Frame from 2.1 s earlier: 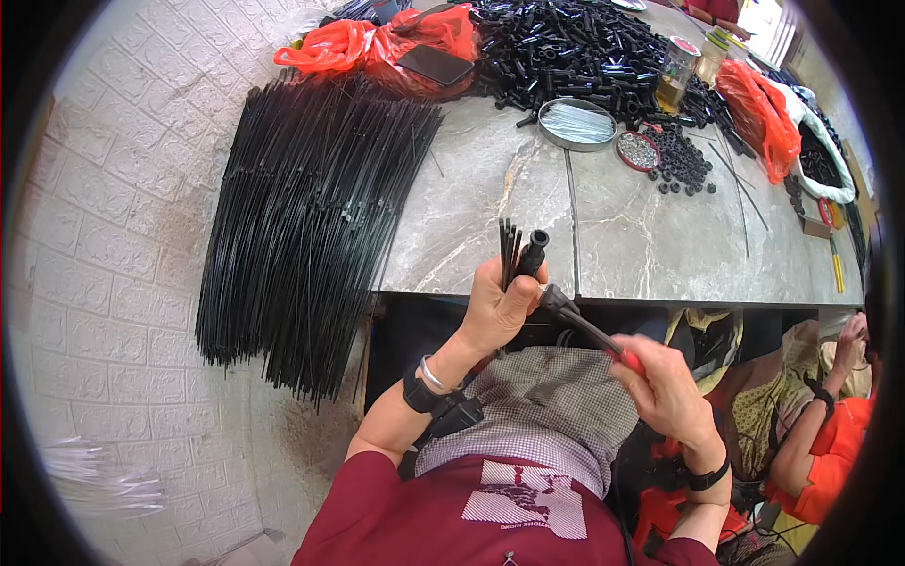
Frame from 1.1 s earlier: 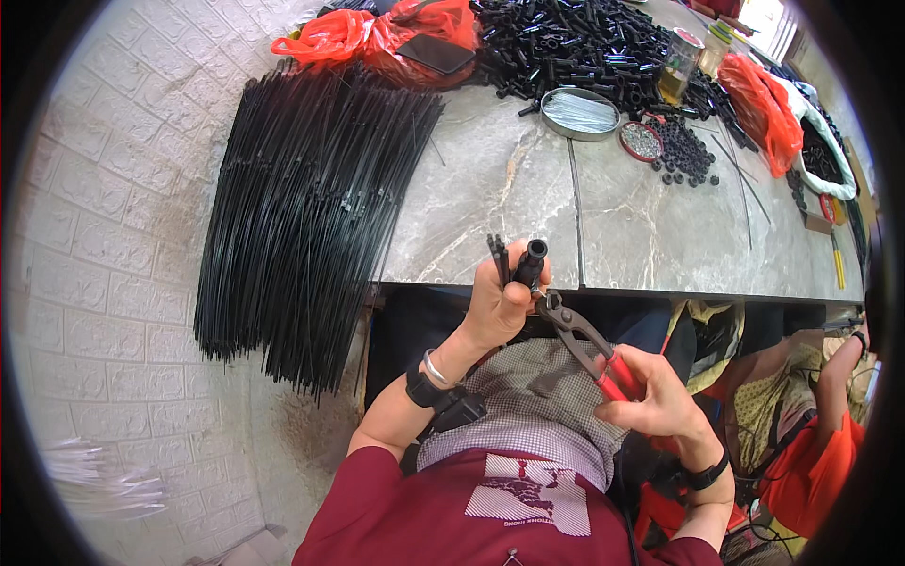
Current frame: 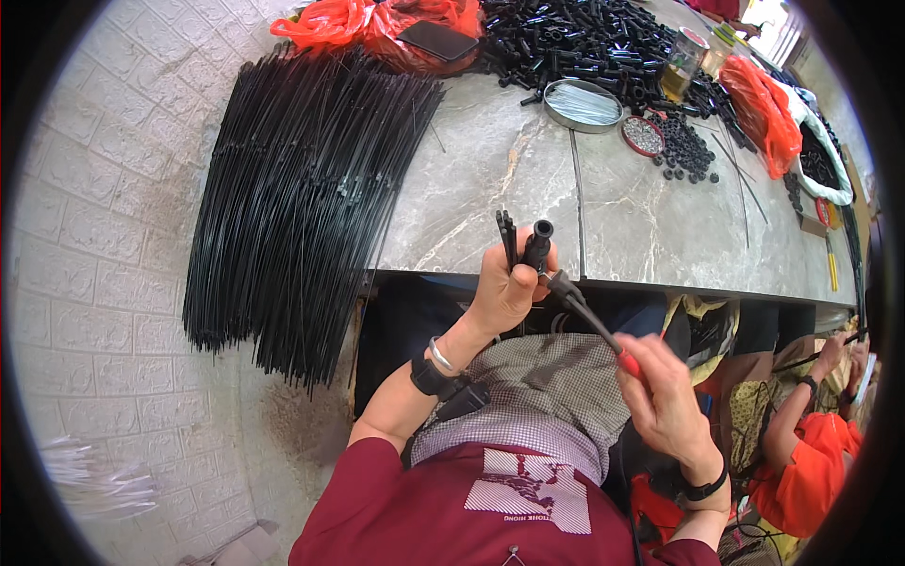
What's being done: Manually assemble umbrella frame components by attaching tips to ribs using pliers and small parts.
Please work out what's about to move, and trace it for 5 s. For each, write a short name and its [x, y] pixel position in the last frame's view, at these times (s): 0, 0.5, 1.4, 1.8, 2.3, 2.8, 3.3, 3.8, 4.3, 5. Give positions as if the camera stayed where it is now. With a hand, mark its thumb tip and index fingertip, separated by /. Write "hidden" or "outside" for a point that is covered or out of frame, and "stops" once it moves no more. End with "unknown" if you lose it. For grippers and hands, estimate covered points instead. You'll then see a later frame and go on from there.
black umbrella rib assembly with runner: [529, 258] [530, 260] [535, 253] [532, 254] [534, 258] [535, 258] [534, 261] [539, 272] [507, 252] [502, 258]
red-handled pliers: [594, 324] [591, 347] [580, 329] [581, 330] [581, 327] [584, 326] [583, 328] [588, 337] [639, 260] [649, 242]
left hand: [523, 282]/[548, 268] [520, 281]/[562, 271] [530, 268]/[564, 280] [532, 271]/[560, 280] [532, 276]/[562, 280] [528, 279]/[559, 283] [530, 280]/[560, 287] [531, 295]/[563, 293] [493, 244]/[529, 258] [470, 232]/[516, 261]
right hand: [622, 374]/[621, 345] [609, 410]/[614, 372] [604, 388]/[595, 339] [606, 381]/[604, 331] [607, 376]/[609, 330] [609, 376]/[609, 331] [609, 374]/[608, 330] [605, 378]/[608, 347] [653, 308]/[659, 274] [666, 157]/[661, 148]

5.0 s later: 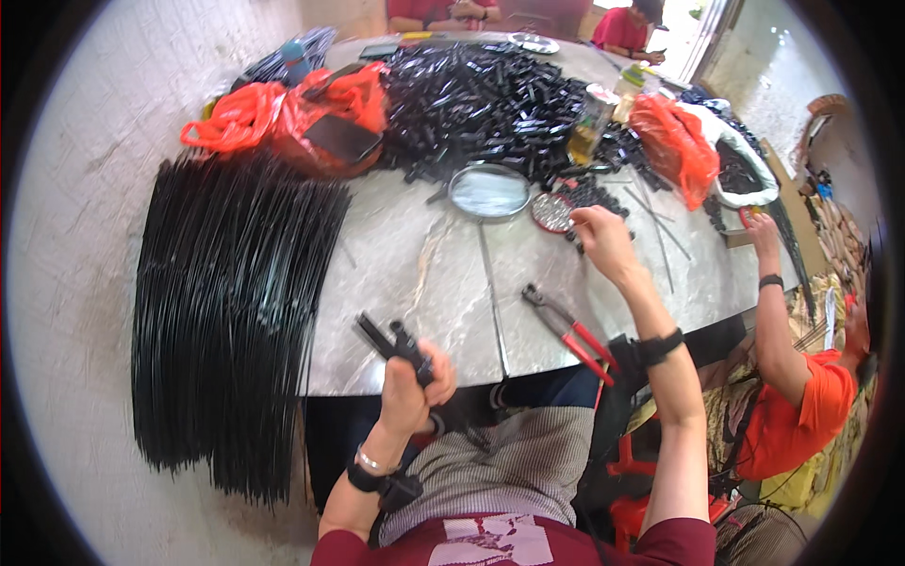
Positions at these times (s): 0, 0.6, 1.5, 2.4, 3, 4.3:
black umbrella rib assembly with runner: [424, 379] [417, 377] [419, 418] [451, 429] [461, 418] [454, 416]
left hand: [389, 364]/[439, 375] [382, 364]/[429, 376] [389, 409]/[433, 409] [431, 434]/[472, 372] [446, 413]/[485, 367] [443, 415]/[485, 369]
right hand: [579, 226]/[574, 217] [556, 208]/[558, 205] [549, 362]/[533, 362] [476, 419]/[477, 403] [484, 409]/[489, 396] [474, 408]/[490, 391]

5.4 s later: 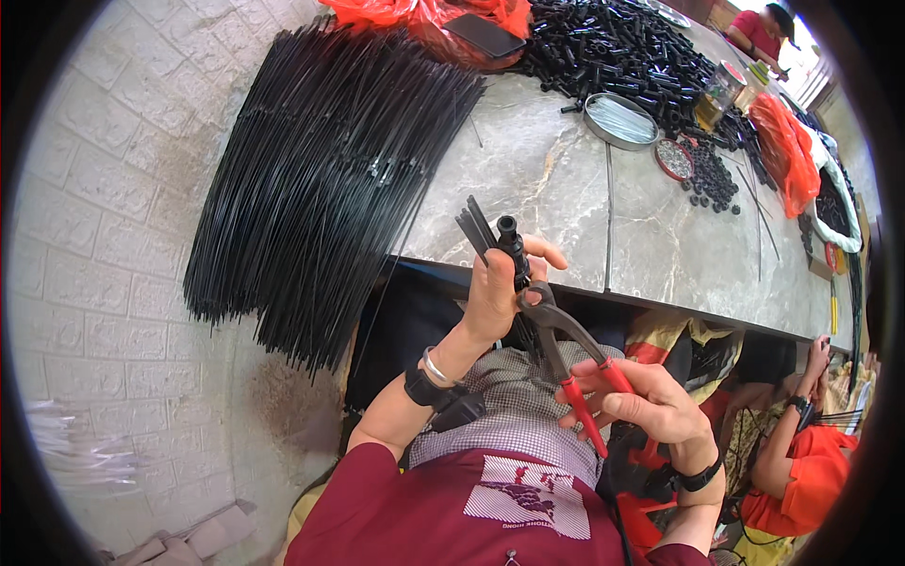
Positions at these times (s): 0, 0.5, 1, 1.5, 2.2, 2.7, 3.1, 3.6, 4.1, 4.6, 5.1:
black umbrella rib assembly with runner: [518, 280] [508, 294] [494, 298] [503, 299] [493, 286] [455, 334] [476, 372] [464, 388] [422, 375] [598, 389] [629, 378]
red-handled pliers: [574, 361] [569, 365] [559, 368] [581, 370] [596, 308] [669, 264] stops
left hand: [483, 259]/[555, 264] [475, 287]/[551, 292] [468, 290]/[541, 289] [481, 298]/[546, 289] [500, 287]/[536, 249] [489, 300]/[497, 307] [496, 336]/[504, 346] [473, 354]/[481, 363] [198, 369]/[249, 394] [309, 384]/[355, 404] [641, 345]/[656, 293]
right hand: [606, 399]/[577, 370] [612, 395]/[581, 390] [591, 399]/[567, 397] [611, 401]/[590, 401] [616, 369]/[617, 330] [665, 323]/[678, 296] outside outside [560, 432]/[550, 408] [745, 325]/[738, 333] [658, 310]/[639, 320]

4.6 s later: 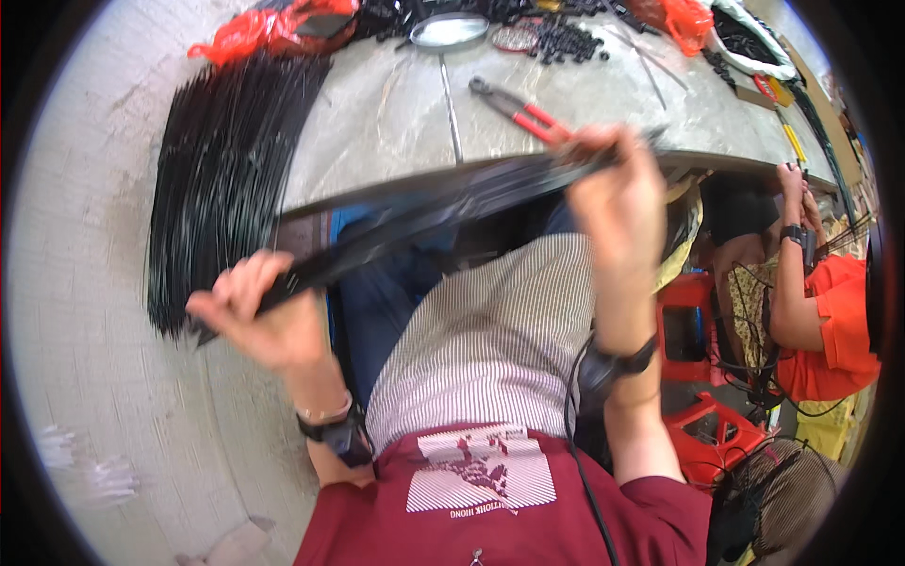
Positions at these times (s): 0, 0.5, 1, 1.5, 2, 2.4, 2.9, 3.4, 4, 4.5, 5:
black umbrella rib assembly with runner: [410, 224] [479, 219] [443, 191] [445, 179] [418, 129] [408, 122] [399, 128] [402, 135] [396, 142] [401, 138] [418, 166]
small black plastic notch ring: hidden hidden hidden hidden hidden hidden [563, 90] [587, 116] [586, 110] [578, 106] [482, 41]
left hand: [187, 302]/[224, 315] [435, 160]/[427, 108] [441, 72]/[444, 40] [450, 80]/[461, 63] [442, 108]/[433, 64] [438, 116]/[426, 65] [427, 121]/[407, 69] [426, 114]/[409, 67] [421, 112]/[405, 64] [424, 110]/[406, 59] [451, 102]/[438, 58]
right hand: [631, 128]/[614, 132] [459, 130]/[453, 153] [439, 127]/[421, 149] [445, 128]/[429, 147] [519, 121]/[504, 107] [530, 73]/[550, 68] [560, 83]/[563, 95] [595, 109]/[596, 114] [592, 118]/[583, 99] [593, 113]/[583, 97] [496, 46]/[483, 25]

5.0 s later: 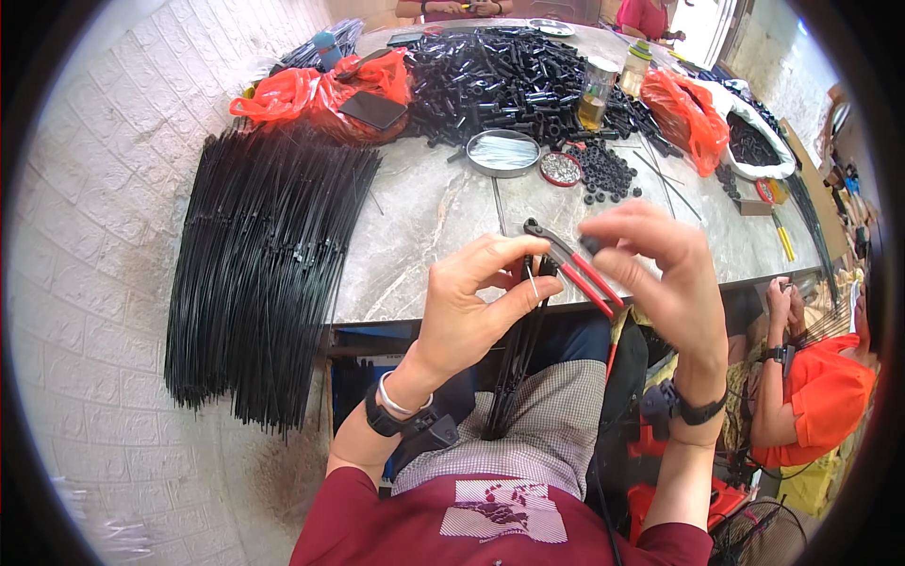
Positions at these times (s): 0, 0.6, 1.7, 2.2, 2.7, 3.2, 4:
black umbrella rib assembly with runner: [520, 347] [515, 345] [497, 343] [496, 346] [504, 353] [497, 331] [521, 349]
small black plastic notch ring: [590, 243] [533, 250] [500, 248] [487, 256] [480, 270] [478, 276] [489, 281]
left hand: [551, 291]/[548, 246] [521, 271]/[533, 233] [507, 264]/[509, 232] [487, 267]/[503, 252] [471, 281]/[497, 258] [458, 281]/[500, 271] [479, 285]/[505, 279]
right hand: [601, 254]/[591, 223] [558, 268]/[550, 247] [520, 265]/[518, 240] [501, 292]/[514, 264] [500, 307]/[519, 292] [491, 330]/[511, 312] [516, 312]/[525, 297]

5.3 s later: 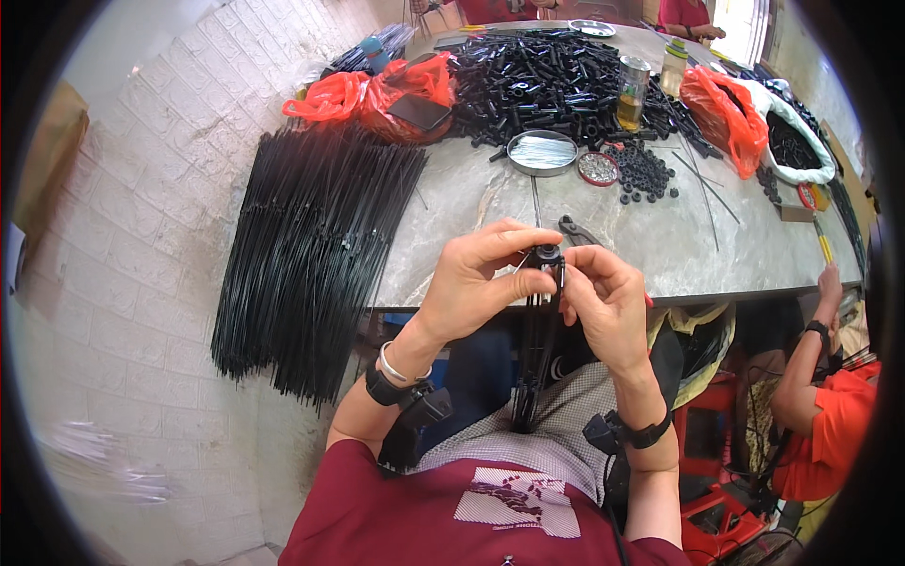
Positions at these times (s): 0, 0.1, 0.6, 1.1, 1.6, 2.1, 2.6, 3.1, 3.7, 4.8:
black umbrella rib assembly with runner: [534, 342] [533, 345] [538, 345] [542, 350] [532, 360] [524, 358] [542, 365] [548, 373] [541, 358] [544, 348]
small black plastic notch ring: [546, 253] [542, 257] [534, 265] [532, 267] [538, 276] [522, 272] [531, 274] [536, 284] [533, 268] [547, 259]
left hand: [547, 291]/[556, 239] [546, 285]/[553, 241] [533, 280]/[547, 249] [532, 285]/[541, 254] [537, 285]/[552, 260] [515, 280]/[530, 257] [531, 286]/[543, 255] [525, 301]/[552, 266] [529, 283]/[541, 249] [546, 272]/[559, 241]
right hand: [561, 270]/[552, 265] [560, 275]/[550, 267] [551, 285]/[544, 277] [548, 286]/[545, 271] [554, 288]/[545, 271] [539, 287]/[528, 272] [536, 320]/[557, 292] [545, 329]/[565, 316] [558, 299]/[558, 281] [571, 290]/[573, 270]

